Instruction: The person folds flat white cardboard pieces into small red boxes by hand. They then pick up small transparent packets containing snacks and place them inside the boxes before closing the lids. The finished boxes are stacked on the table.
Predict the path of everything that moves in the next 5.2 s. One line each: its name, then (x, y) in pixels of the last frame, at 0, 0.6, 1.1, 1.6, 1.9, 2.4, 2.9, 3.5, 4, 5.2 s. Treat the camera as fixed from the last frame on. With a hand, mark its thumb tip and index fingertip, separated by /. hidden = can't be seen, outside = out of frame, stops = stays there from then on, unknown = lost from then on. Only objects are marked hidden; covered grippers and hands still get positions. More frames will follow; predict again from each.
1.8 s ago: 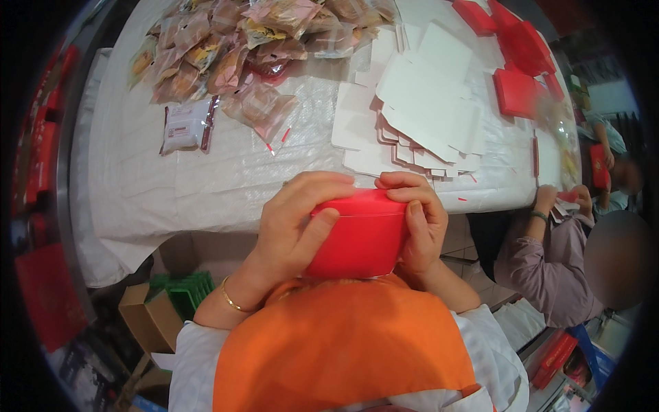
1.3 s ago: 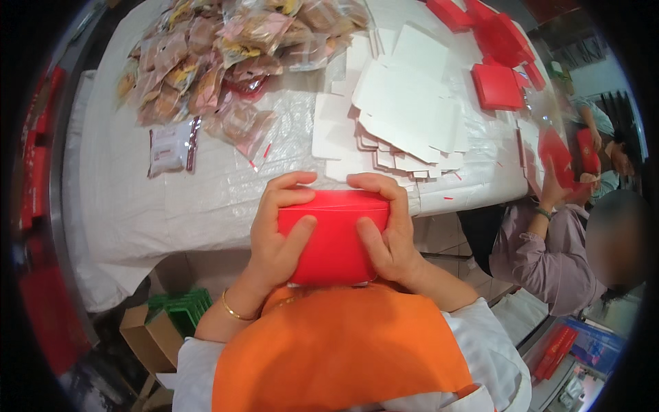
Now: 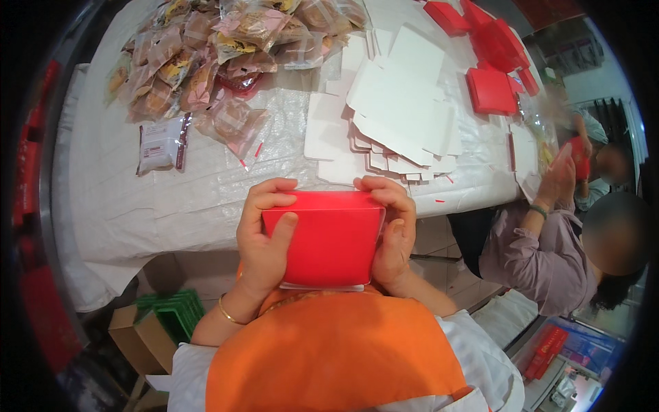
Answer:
red cardboard box: (325, 239) (319, 237) (323, 239) (364, 105) (294, 156) (323, 220) (334, 228) (349, 237) (352, 231) (348, 234)
left hand: (294, 216)/(290, 201) (285, 214)/(280, 199) (291, 208)/(291, 195) (202, 158)/(197, 112) (272, 183)/(238, 149) (307, 248)/(250, 194) (320, 268)/(274, 204) (300, 242)/(305, 222) (307, 242)/(299, 232) (306, 232)/(307, 228)
right hand: (397, 220)/(373, 199) (378, 209)/(375, 197) (370, 198)/(369, 179) (399, 137)/(383, 122) (340, 200)/(336, 162) (368, 210)/(366, 160) (376, 224)/(381, 168) (423, 201)/(400, 183) (424, 193)/(393, 187) (392, 213)/(384, 209)

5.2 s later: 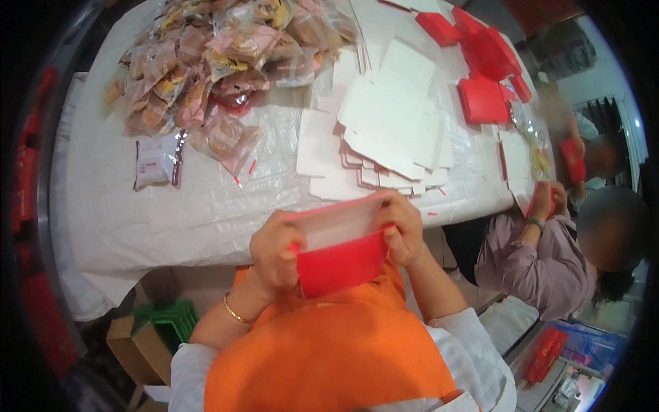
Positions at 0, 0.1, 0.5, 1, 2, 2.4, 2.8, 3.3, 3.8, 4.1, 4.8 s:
red cardboard box: (340, 250) (340, 250) (330, 248) (287, 237) (313, 252) (320, 251) (318, 253) (321, 255) (322, 255) (317, 258) (368, 138)
transparent snack packet: (292, 70) (292, 70) (292, 70) (289, 64) (311, 223) hidden hidden hidden hidden hidden hidden
left hand: (298, 249)/(300, 245) (297, 253)/(297, 248) (295, 241)/(294, 241) (247, 225)/(257, 220) (282, 231)/(283, 201) (272, 242)/(280, 226) (274, 233)/(280, 208) (277, 228)/(290, 216) (283, 241)/(295, 224) (288, 254)/(296, 234) (278, 164)/(259, 123)
right hand: (383, 229)/(376, 224) (380, 224)/(377, 227) (381, 202)/(372, 207) (294, 70)/(289, 57) (345, 215)/(334, 198) (368, 227)/(361, 214) (360, 219)/(349, 199) (368, 220)/(350, 210) (368, 237)/(350, 224) (360, 248)/(343, 235) (402, 146)/(402, 128)

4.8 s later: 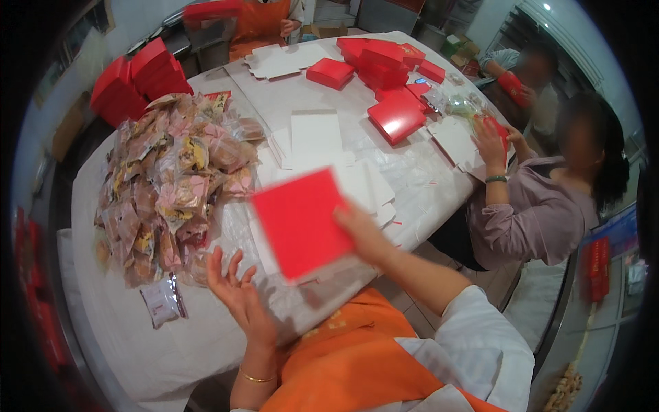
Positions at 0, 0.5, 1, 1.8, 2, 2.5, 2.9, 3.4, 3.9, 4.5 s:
red cardboard box: (304, 222) (352, 99) stops
white and red cardboard box blank: (324, 160) (324, 160) (321, 185) (313, 161) (304, 180) (290, 222) (290, 226) (290, 226) (291, 227) (304, 231)
red cardboard box: (396, 117) (396, 117) (396, 117) (396, 117) (396, 117) (396, 117) (399, 117) (374, 93) (350, 91) (350, 91)
left hand: (241, 282)/(216, 256) (243, 303)/(222, 281) (263, 302)/(257, 283) (269, 307)/(259, 289) (267, 306)/(248, 285) (259, 302)/(238, 280) (257, 308)/(247, 290) (258, 309)/(250, 293) (257, 296)/(248, 281) (271, 289)/(255, 272)
right hand: (334, 212)/(332, 193) (360, 97)/(370, 97) (338, 132)/(344, 130) (347, 103)/(349, 106) (333, 125)/(336, 128) (356, 128)/(374, 104) (410, 114)/(414, 122) (392, 94)/(387, 102) (346, 149)/(343, 148) (350, 219)/(348, 194)

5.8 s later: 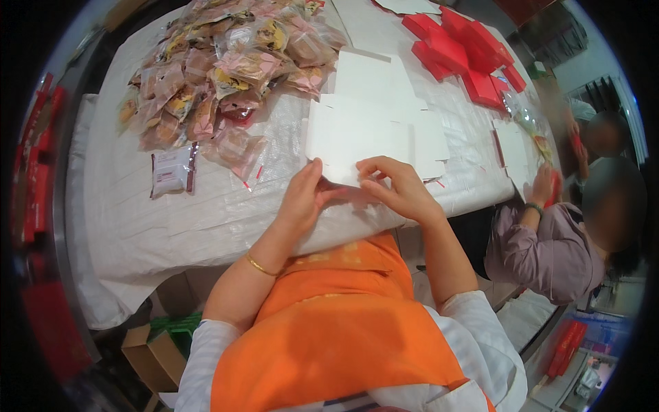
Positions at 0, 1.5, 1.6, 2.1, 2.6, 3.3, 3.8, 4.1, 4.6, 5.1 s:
white and red cardboard box blank: (360, 126) (370, 114) (406, 94) (300, 194) (307, 180) (323, 188) (305, 203) (309, 214) (312, 218) (301, 222)
left hand: (313, 158)/(336, 158) (330, 176)/(339, 176) (321, 176)/(329, 174) (215, 153)/(245, 122) (195, 194)/(218, 160) (297, 169)/(293, 164) (294, 209)/(296, 193) (304, 226)/(304, 220) (306, 247)/(302, 228) (290, 235)/(283, 223)
right hand: (366, 187)/(366, 176) (414, 131)/(408, 119) (452, 121)/(449, 107) (400, 199)/(393, 201) (396, 169)/(383, 155) (339, 229)/(342, 212) (340, 215)/(341, 204) (347, 226)/(349, 223) (342, 226)/(338, 211) (302, 173)/(295, 159)

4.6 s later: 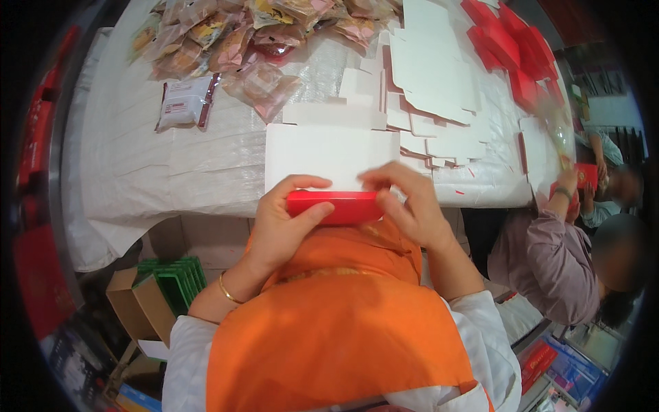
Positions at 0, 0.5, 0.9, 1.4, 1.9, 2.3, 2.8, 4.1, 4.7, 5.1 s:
white and red cardboard box blank: (334, 177) (316, 178) (317, 181) (316, 181) (324, 187) (335, 196) (339, 201) (339, 200) (344, 199) (347, 199)
left hand: (327, 208)/(325, 187) (310, 192)/(304, 177) (310, 185)/(304, 173) (309, 182)/(304, 169) (320, 186)/(312, 168) (327, 194)/(321, 174) (327, 198)/(324, 178) (311, 190)/(324, 180) (316, 187)/(327, 174) (318, 190)/(329, 176)
right hand: (372, 193)/(371, 176) (333, 126)/(327, 110) (330, 143)/(332, 133) (324, 137)/(312, 126) (347, 149)/(333, 139) (362, 162)/(354, 153) (368, 169)/(354, 161) (372, 183)/(368, 177) (380, 194)/(363, 188) (385, 201)/(365, 191)

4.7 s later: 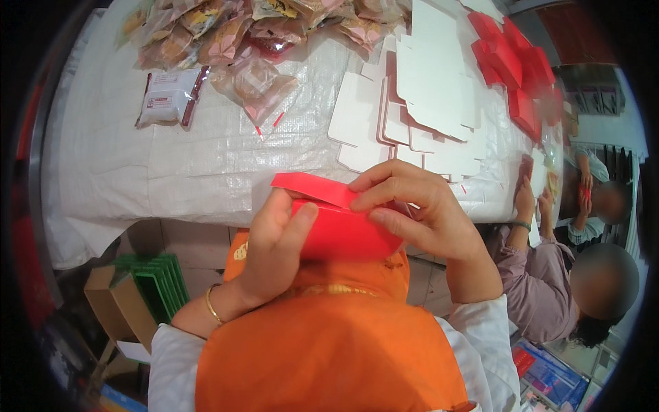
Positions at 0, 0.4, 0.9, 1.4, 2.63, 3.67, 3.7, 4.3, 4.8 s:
white and red cardboard box blank: (340, 219) (344, 220) (340, 220) (338, 220) (354, 220) (354, 164) (354, 168) (366, 220) (359, 233)
left hand: (310, 205)/(323, 189) (312, 209)/(324, 193) (304, 203)/(316, 191) (304, 203)/(317, 190) (331, 207)/(342, 193) (320, 168)/(281, 100) (322, 168)/(285, 100) (312, 175)/(317, 177) (310, 171)/(321, 171)
right hand: (379, 216)/(362, 210) (383, 224)/(364, 214) (380, 232)/(356, 206) (387, 223)/(357, 208) (395, 217)/(374, 192) (414, 160)/(420, 109) (415, 161)/(416, 114) (429, 180)/(402, 190) (422, 180)/(401, 168)

